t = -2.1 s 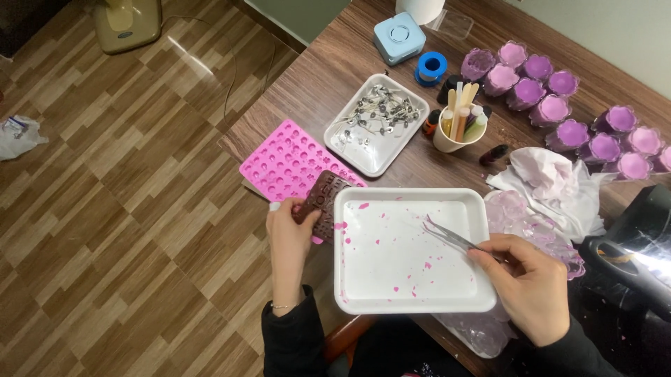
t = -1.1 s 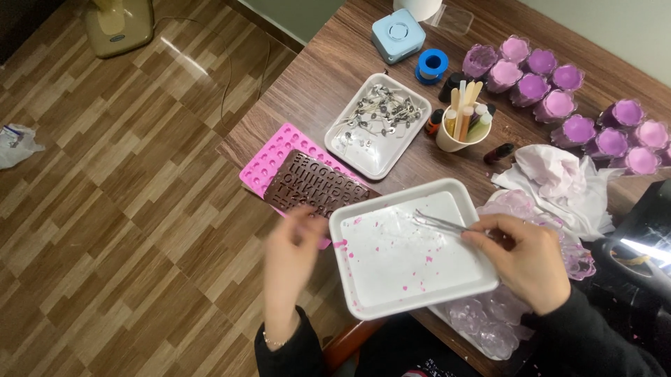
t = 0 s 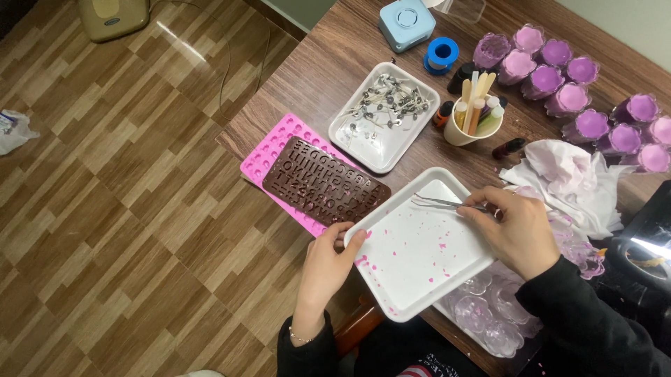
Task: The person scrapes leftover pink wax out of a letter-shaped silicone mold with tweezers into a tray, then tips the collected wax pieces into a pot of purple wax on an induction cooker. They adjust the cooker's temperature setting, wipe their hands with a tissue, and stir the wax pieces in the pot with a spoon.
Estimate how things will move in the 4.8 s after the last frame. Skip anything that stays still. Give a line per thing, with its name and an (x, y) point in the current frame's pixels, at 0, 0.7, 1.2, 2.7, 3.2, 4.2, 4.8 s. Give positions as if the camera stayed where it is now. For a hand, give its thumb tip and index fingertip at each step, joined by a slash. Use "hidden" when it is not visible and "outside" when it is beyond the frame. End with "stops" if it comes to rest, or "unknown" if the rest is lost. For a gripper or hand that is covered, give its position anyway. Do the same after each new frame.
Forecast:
brown silicone letter mold: (324, 186) (310, 166) stops
white tray with pink wax specks: (421, 244) (419, 236) (413, 239) (400, 218) stops
metal tweezers: (445, 203) (442, 201) (435, 203) (423, 215) stops
left hand: (363, 233)/(351, 225) (348, 212)/(330, 198) (351, 229)/(349, 224) (597, 341)/(611, 315) outside outside outside
right hand: (462, 212)/(470, 204) (461, 208)/(465, 199) (454, 212)/(458, 204) (638, 350)/(619, 291) outside outside outside

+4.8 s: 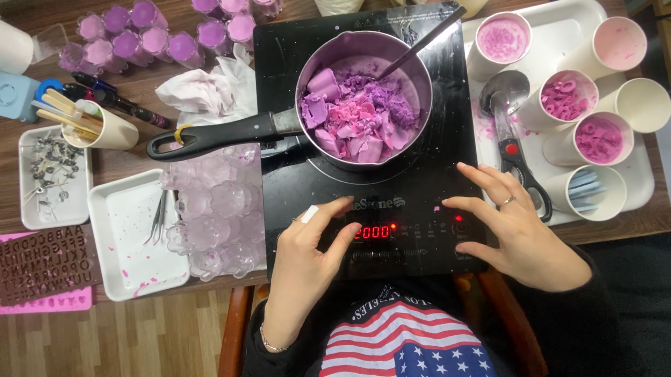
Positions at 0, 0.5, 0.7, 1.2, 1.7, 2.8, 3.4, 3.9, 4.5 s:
left hand: (357, 226)/(348, 198) (328, 234)/(319, 205) (311, 236)/(300, 208) (317, 242)/(307, 214) (354, 239)/(345, 211) (331, 230)/(322, 201) (269, 225)/(255, 199) (289, 218)/(275, 191) (290, 207)/(277, 182)
right hand: (460, 251)/(447, 204) (386, 272)/(373, 258) (369, 276)/(354, 259) (349, 279)/(331, 256) (471, 223)/(443, 213) (405, 129)/(401, 121) (360, 205)/(349, 185) (339, 207)/(324, 168) (328, 211)/(311, 180)

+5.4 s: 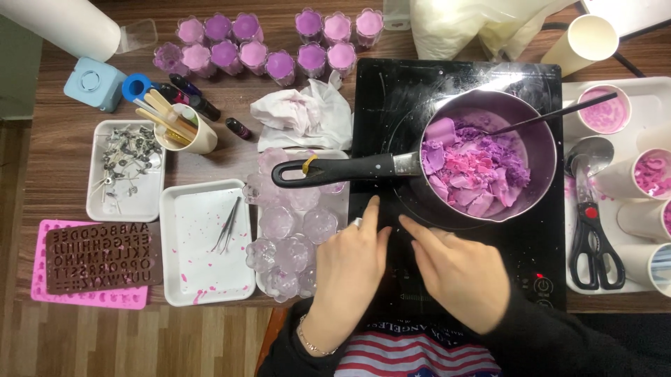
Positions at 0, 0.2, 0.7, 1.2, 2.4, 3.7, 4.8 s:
white paper tissue: (323, 123) (323, 123) (323, 123) (323, 123) (323, 123) (313, 113) (299, 121)
left hand: (387, 229)/(374, 197) (375, 227)/(370, 178) (375, 229)/(375, 180) (435, 203)/(436, 181) (380, 267)/(377, 227) (300, 131)/(302, 124) (244, 136)/(251, 101)
right hand: (417, 246)/(408, 216) (418, 238)/(409, 195) (419, 236)/(407, 194) (495, 211)/(490, 187) (463, 277)/(447, 241) (343, 124)/(343, 113) (322, 109)/(311, 59)

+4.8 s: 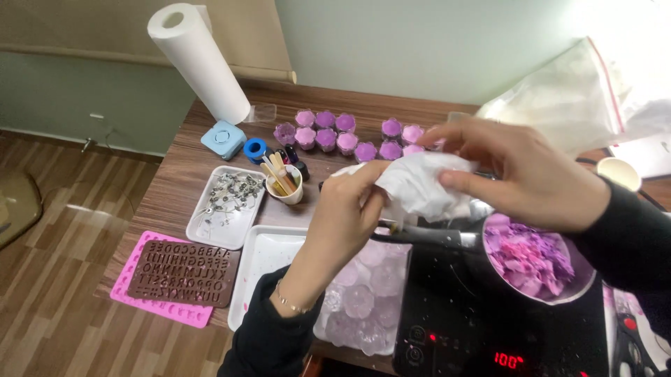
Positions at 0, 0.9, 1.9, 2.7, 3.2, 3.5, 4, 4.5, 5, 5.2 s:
white paper tissue: (425, 186) (659, 360) (590, 270) (498, 324) (445, 272) (431, 266) (466, 301) (415, 300) (461, 293) (449, 301)
left hand: (383, 188)/(398, 167) (509, 345)/(506, 335) (527, 340)/(521, 325) (450, 344)/(448, 325) (424, 344)/(422, 325) (410, 339)/(407, 321) (407, 336)/(406, 315) (417, 338)/(414, 318) (410, 331)/(405, 312) (405, 329)/(403, 310)
right hand: (440, 182)/(431, 146) outside (595, 303)/(589, 265) (466, 344)/(472, 296) (435, 287)/(423, 248) (442, 272)/(425, 245) (462, 333)/(444, 289) (427, 326)/(408, 291) (455, 323)/(440, 295) (442, 342)/(420, 313)

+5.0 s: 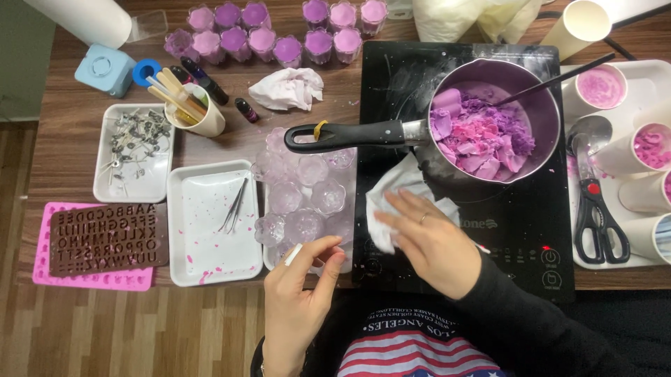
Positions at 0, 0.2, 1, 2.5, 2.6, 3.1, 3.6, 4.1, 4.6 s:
white paper tissue: (404, 204) (395, 217) (386, 236) (607, 237) (596, 231) (602, 231) (609, 237) (600, 244) (601, 241)
left hand: (342, 254)/(335, 236) (337, 253)/(331, 235) (328, 252)/(321, 234) (387, 259)/(383, 236) (391, 258)/(386, 237) (413, 256)/(409, 229) (469, 251)/(467, 227) (434, 244)/(428, 222) (432, 248)/(428, 225)
right hand: (397, 236)/(377, 211) (389, 258)/(362, 235) (383, 282)/(359, 272) (579, 236)/(595, 237) (564, 235)/(588, 234) (558, 250)/(575, 228) (562, 260)/(581, 236) (553, 271)/(575, 244) (556, 259)/(580, 238)

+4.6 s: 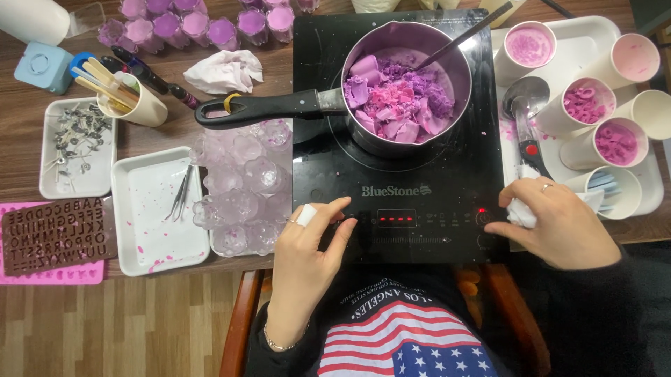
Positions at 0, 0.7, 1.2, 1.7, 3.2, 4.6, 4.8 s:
white paper tissue: (526, 205) (491, 214) (439, 217) (408, 215) (353, 222) (275, 192) (221, 141)
left hand: (352, 222)/(347, 200) (345, 222)/(338, 200) (338, 222)/(331, 200) (347, 224)/(338, 199) (342, 235)/(354, 224) (249, 201)/(246, 185) (202, 158)/(197, 148)
right hand: (487, 226)/(508, 204) (447, 250)/(427, 230) (396, 257)/(365, 238) (381, 246)/(361, 226) (380, 222)/(372, 210) (309, 199)/(302, 172) (294, 193)/(286, 163)

